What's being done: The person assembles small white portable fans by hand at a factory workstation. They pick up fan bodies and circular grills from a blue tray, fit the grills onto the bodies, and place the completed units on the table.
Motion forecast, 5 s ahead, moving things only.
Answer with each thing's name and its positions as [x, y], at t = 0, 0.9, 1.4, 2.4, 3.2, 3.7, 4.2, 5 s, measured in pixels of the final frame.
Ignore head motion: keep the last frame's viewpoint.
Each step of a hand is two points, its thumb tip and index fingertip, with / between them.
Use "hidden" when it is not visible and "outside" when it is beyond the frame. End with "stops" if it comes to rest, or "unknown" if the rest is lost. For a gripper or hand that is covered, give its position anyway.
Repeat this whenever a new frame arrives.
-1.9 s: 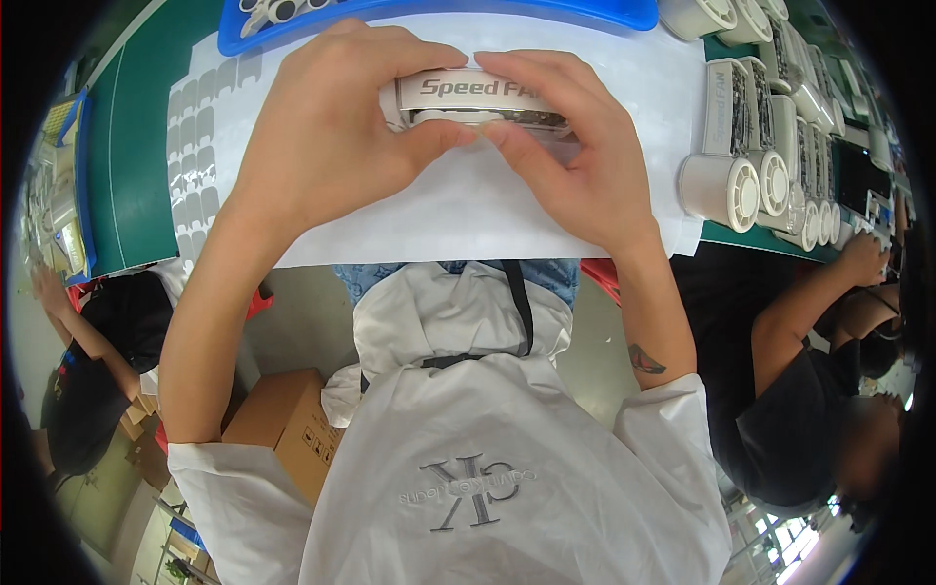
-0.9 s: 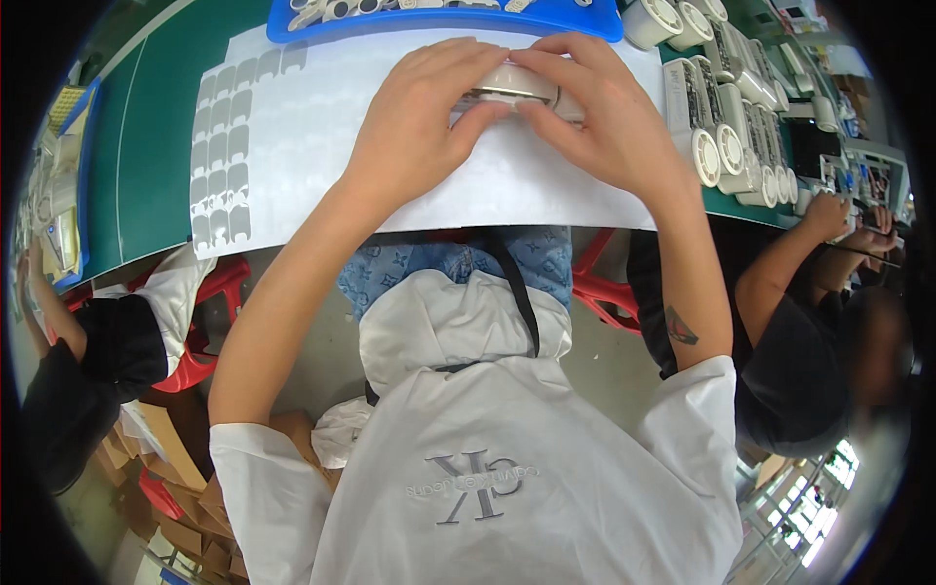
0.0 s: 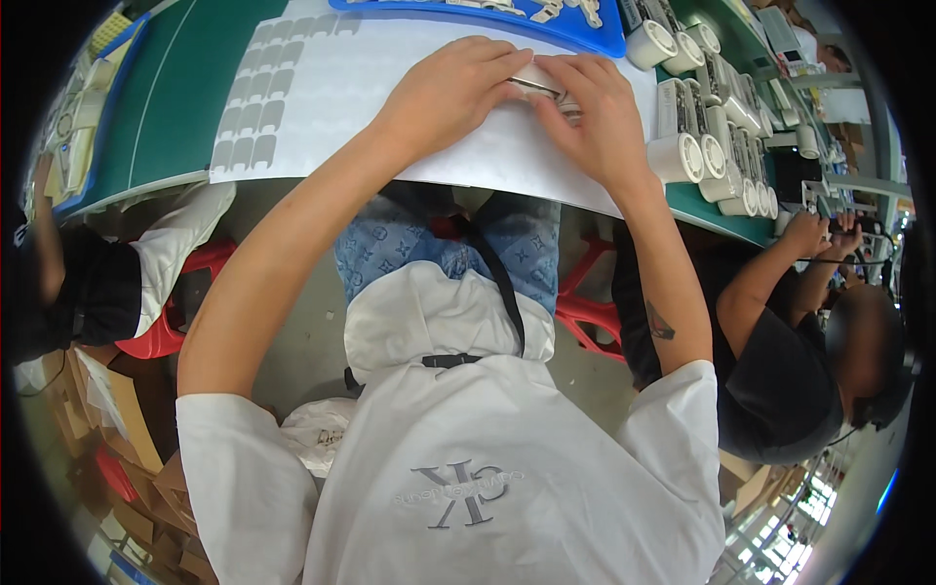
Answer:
white handheld fan: [535, 85] [528, 77] [400, 14] [189, 152] [177, 133] [395, 33] [536, 85] [543, 83]
gray sticker: hidden hidden hidden [282, 120] [269, 97] [566, 14] [594, 73] [580, 64]
left hand: [506, 86]/[526, 49] [500, 86]/[515, 48] [405, 17]/outside [81, 190]/[159, 94] [80, 124]/[133, 70] [435, 58]/[438, 22] [568, 113]/[568, 76] [582, 108]/[575, 71]
right hand: [537, 95]/[542, 61] [530, 97]/[538, 61] [448, 54]/outside [281, 131]/[283, 117] [262, 115]/[274, 95] [579, 31]/outside [594, 87]/[626, 26] unknown

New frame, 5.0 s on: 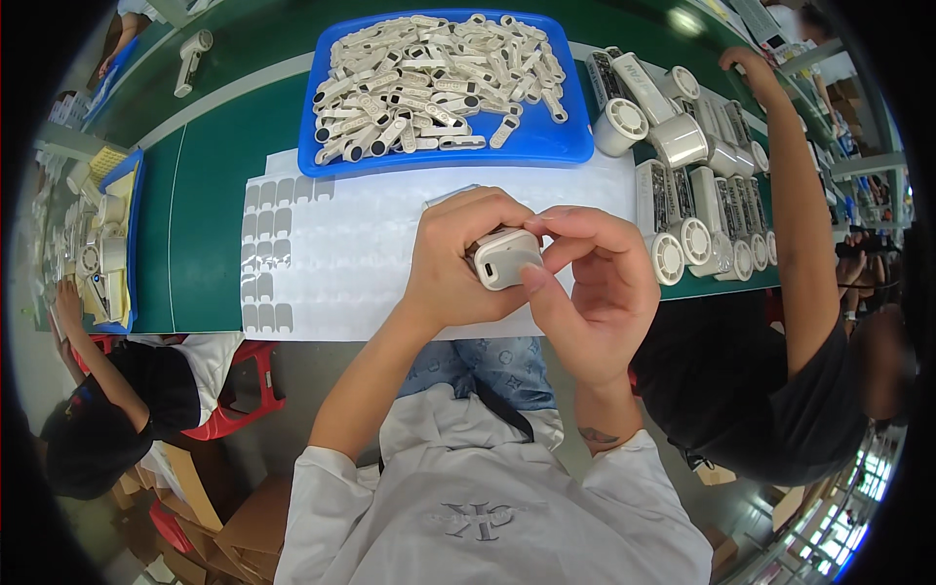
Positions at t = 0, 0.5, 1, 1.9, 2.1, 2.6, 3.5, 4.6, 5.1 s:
white handheld fan: [502, 256] [501, 256] [502, 252] [500, 251] [501, 251] [500, 255] outside outside outside
white handheld fan: [664, 117] [664, 117] [664, 117] [664, 117] [664, 117] [664, 117] [664, 117] [672, 111] [470, 249]
left hand: [541, 271]/[530, 237] [541, 270]/[528, 234] [542, 268]/[529, 232] [538, 269]/[530, 231] [536, 267]/[530, 232] [534, 267]/[529, 236] [270, 141]/[248, 111] [215, 141]/[207, 133] unknown

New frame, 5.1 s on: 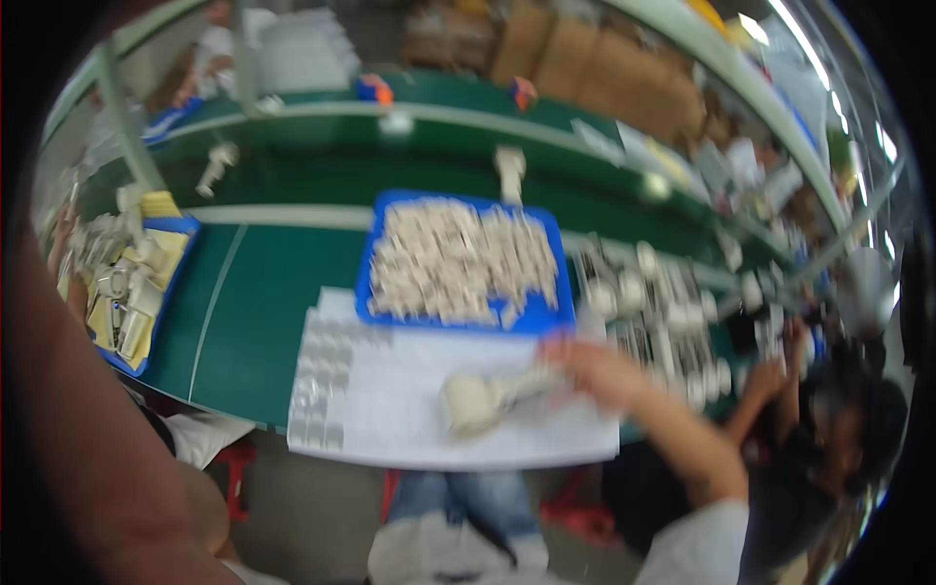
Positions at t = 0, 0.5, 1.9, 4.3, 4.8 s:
white handheld fan: [497, 396] [510, 373] [521, 383] [414, 342] [253, 367]
right hand: [549, 353]/[534, 350] [545, 401]/[547, 378] [562, 375]/[561, 356] [506, 382]/[513, 344] [358, 381]/[358, 368]

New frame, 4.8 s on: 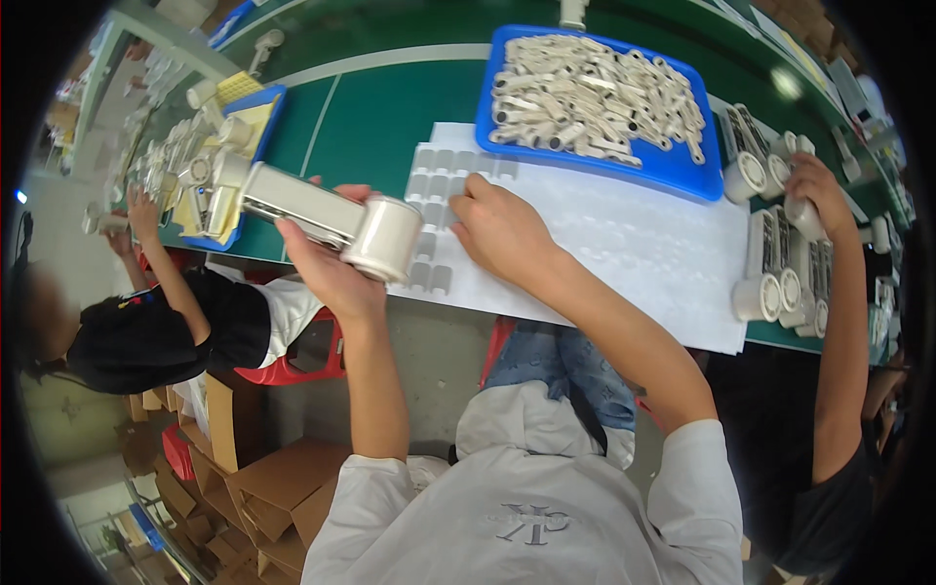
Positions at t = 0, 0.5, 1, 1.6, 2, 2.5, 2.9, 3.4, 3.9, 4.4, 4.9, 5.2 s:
white handheld fan: [333, 219] [357, 242] [428, 242] [669, 273] [674, 270] [674, 271] [672, 272] [659, 265] [730, 26] [668, 16] [653, 15] [653, 15]
gray sticker: [455, 205] [456, 213] [576, 192] [658, 281] [653, 283] [650, 279] [649, 279] [621, 275] hidden hidden hidden hidden
left hand: [275, 223]/[313, 180] [315, 243]/[342, 180] [498, 237]/[470, 211] [645, 292]/[655, 258] [650, 291]/[658, 256] [653, 291]/[657, 256] [649, 292]/[657, 257] [627, 291]/[651, 266] [502, 179]/[487, 98] [404, 139]/[370, 121] [399, 135]/[374, 122] [391, 125]/[371, 113]
right hand: [460, 227]/[461, 212] [467, 227]/[465, 217] [584, 200]/[595, 181] [664, 293]/[700, 224] [658, 292]/[691, 229] [657, 287]/[684, 228] [655, 287]/[678, 233] [676, 257]/[654, 248] [675, 61]/[654, 80] [659, 45]/[667, 45] [718, 130]/[732, 119] [727, 137]/[737, 101]

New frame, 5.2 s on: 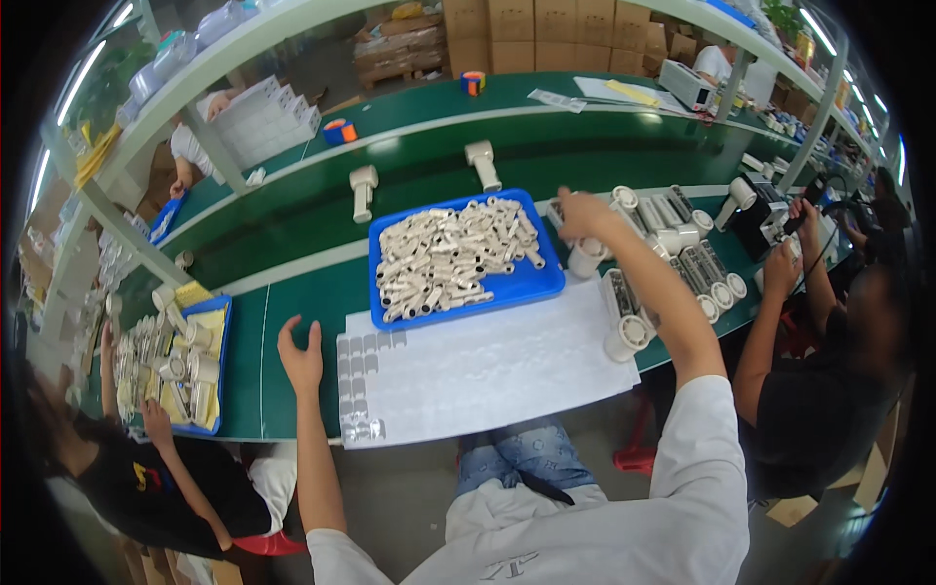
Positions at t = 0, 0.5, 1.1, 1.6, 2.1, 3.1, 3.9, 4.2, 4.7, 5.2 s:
white handheld fan: [578, 246] [470, 322] [480, 358] [491, 354] [491, 353] [491, 374] [487, 364] [483, 363] [421, 360] [467, 361]
small white panel with black circle: hidden hidden [461, 239] [500, 341] [500, 348] hidden hidden hidden hidden hidden
left hand: [318, 325]/[301, 317] [503, 352]/[455, 311] [464, 390]/[451, 336] [481, 366]/[483, 339] [488, 366]/[485, 341] [502, 379]/[488, 363] [497, 375]/[482, 349] [489, 372]/[475, 336] [437, 371]/[384, 336] [469, 372]/[467, 340]
right hand: [565, 230]/[565, 194] [467, 276]/[472, 253] [473, 259]/[465, 249] [515, 347]/[501, 330] [517, 354]/[504, 341] [512, 377]/[493, 347] [499, 378]/[490, 344] [497, 367]/[487, 328] [455, 390]/[438, 335] [490, 367]/[477, 341]

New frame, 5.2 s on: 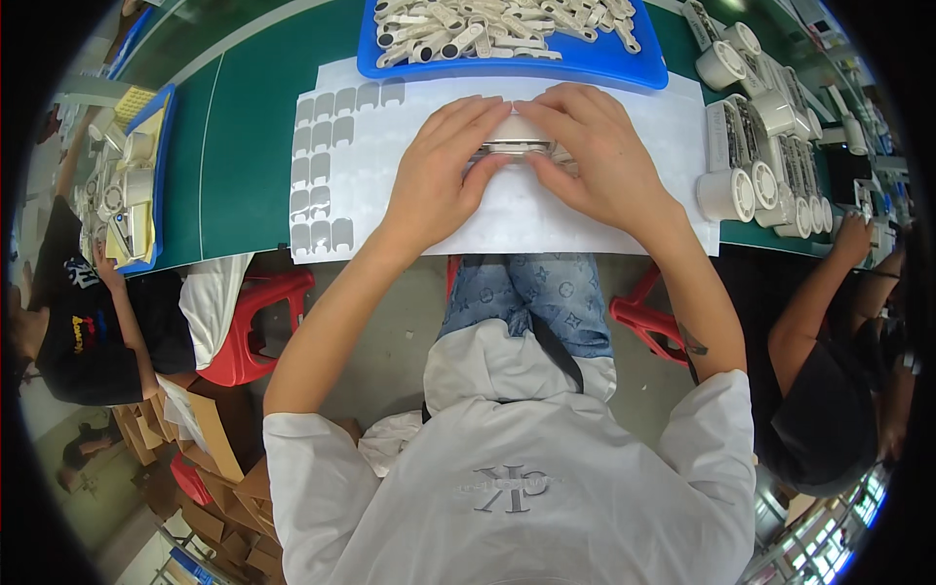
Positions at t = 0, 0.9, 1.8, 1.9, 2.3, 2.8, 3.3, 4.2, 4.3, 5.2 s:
white handheld fan: [515, 137] [318, 216] [220, 298] [217, 290] [223, 257] [540, 148] [576, 164] [575, 166] [575, 166] [556, 90]
gray sticker: hidden hidden [325, 214] [324, 205] [340, 175] [672, 164] [605, 160] [600, 161] [600, 161] hidden
left hand: [501, 158]/[510, 108] [236, 201]/[224, 177] [115, 359]/[138, 271] [112, 353]/[135, 265] [119, 290]/[134, 228] [579, 170]/[577, 138] [608, 176]/[606, 146] [610, 177]/[602, 145] [608, 176]/[601, 144] [622, 181]/[646, 153]
right hand: [538, 158]/[528, 113] [401, 173]/[383, 152] [344, 242]/[339, 229] [343, 241]/[339, 230] [346, 198]/[348, 177] [687, 169]/[725, 90] [618, 177]/[636, 108] [617, 177]/[633, 109] [615, 175]/[631, 107] [612, 102]/[541, 116]

